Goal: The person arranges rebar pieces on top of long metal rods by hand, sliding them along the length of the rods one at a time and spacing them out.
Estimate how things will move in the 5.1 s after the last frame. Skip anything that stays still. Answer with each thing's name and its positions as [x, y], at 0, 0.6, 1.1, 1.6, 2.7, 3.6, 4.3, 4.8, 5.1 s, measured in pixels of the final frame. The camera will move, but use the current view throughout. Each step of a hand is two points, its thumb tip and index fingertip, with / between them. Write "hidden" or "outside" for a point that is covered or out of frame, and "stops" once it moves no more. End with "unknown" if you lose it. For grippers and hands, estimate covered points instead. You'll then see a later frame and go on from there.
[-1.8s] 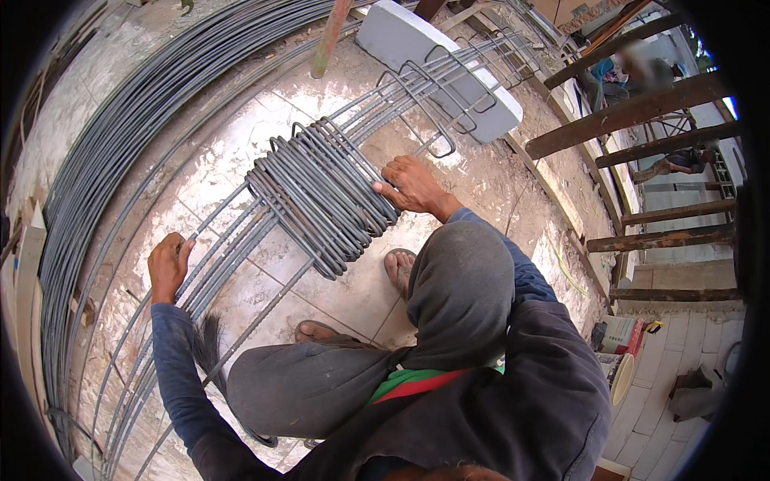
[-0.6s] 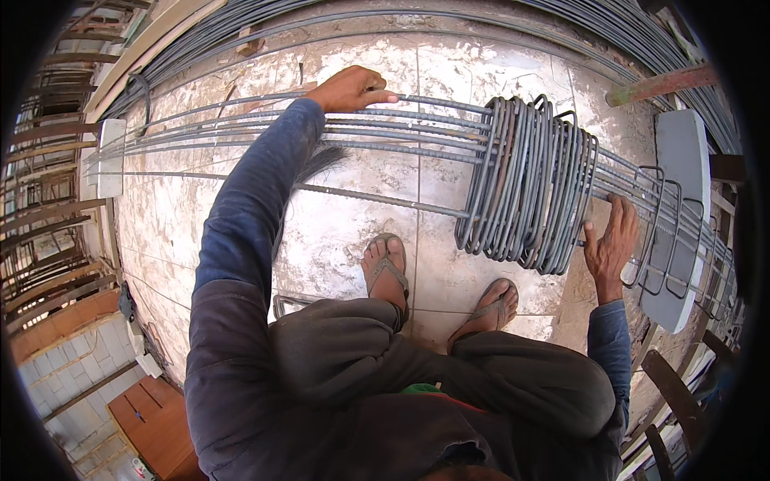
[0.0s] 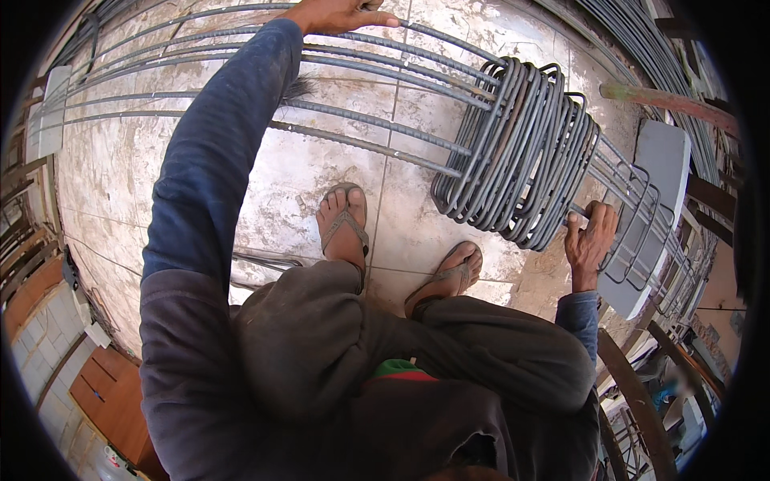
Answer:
large bunch of rectangular rebar stirrups: [517, 154] [517, 154] [508, 159] [498, 152] [505, 155] [504, 160] [475, 146] [381, 119] [292, 90]
rectangular rebar stirrup: hidden hidden hidden [550, 179] [614, 194] [568, 183] stops
left hand: [393, 25]/[359, 14] [407, 26]/[388, 18] [591, 134]/[595, 100] [579, 148]/[578, 100] [569, 137]/[573, 101] [566, 141]/[564, 94] [530, 121]/[529, 77] [430, 65]/[420, 36] [303, 26]/[306, 12]
right hand: [571, 209]/[590, 207] [587, 207]/[593, 206] [575, 180]/[573, 189] [535, 237]/[516, 227] [612, 220]/[615, 222] [546, 237]/[552, 244] [492, 246]/[516, 234] [409, 234]/[428, 205] [300, 209]/[313, 177]

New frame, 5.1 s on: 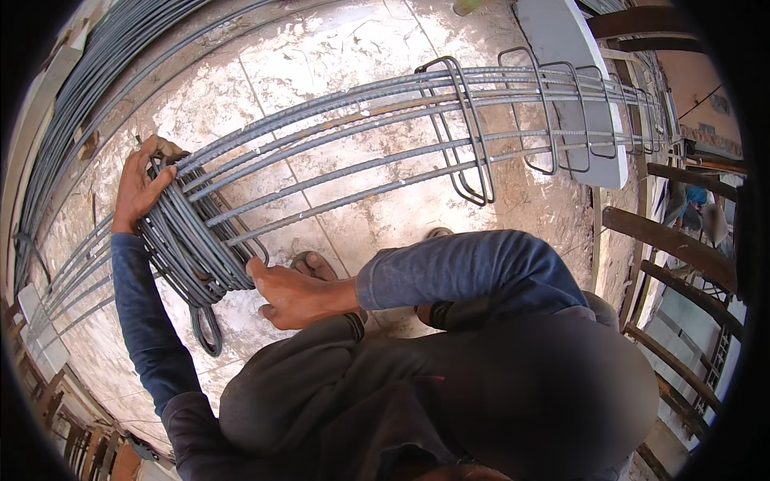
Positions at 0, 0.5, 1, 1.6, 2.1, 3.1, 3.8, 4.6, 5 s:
large bunch of rectangular rebar stirrups: [199, 231] [180, 240] [173, 244] [164, 254] [161, 255] [141, 269] [156, 243] [152, 268] [168, 248]
small bunch of rectangular rebar stirrups: hidden hidden hidden hidden hidden hidden hidden [125, 277] [88, 296]
rectangular rebar stirrup: [463, 130] [445, 108] [451, 122] stops
rectangular rebar stirrup: [450, 132] [450, 132] [391, 138] [368, 139] stops
rectangular rebar stirrup: hidden hidden hidden hidden [202, 222] [262, 195] stops
left hand: [169, 175]/[164, 160] [194, 142]/[182, 142] [166, 182]/[150, 165] [159, 209]/[143, 198] [183, 190]/[176, 198] [189, 204]/[171, 202] [154, 255]/[126, 273] [143, 266]/[117, 271] [85, 298]/[71, 307]
right hand: [271, 311]/[263, 281] [455, 145]/[463, 142] [409, 153]/[416, 150] [275, 225]/[284, 220] [234, 280]/[247, 277] [276, 210]/[307, 215] [178, 264]/[193, 252] [127, 234]/[137, 220] [150, 225]/[158, 212]

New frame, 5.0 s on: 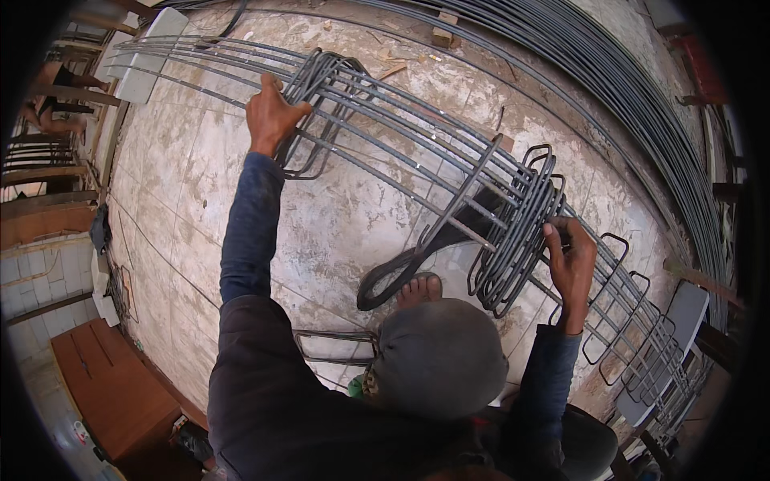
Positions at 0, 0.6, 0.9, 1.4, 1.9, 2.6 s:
large bunch of rectangular rebar stirrups: [520, 238] [522, 229] [522, 229] [522, 235] [522, 238] [298, 112]
small bunch of rectangular rebar stirrups: [319, 111] [235, 86] stops
rectangular rebar stirrup: [461, 198] [461, 198] [461, 198] [477, 180] [472, 201] [466, 206]
left hand: [304, 104]/[275, 85] [391, 175]/[364, 169] [394, 237]/[415, 253] [454, 240]/[467, 242] [461, 254]/[492, 260] [245, 178]/[271, 177]
right hand: [552, 224]/[556, 223] [589, 192]/[596, 163] [551, 145]/[551, 124] [510, 139]/[510, 138] [512, 139]/[513, 155] [377, 36]/[391, 41]

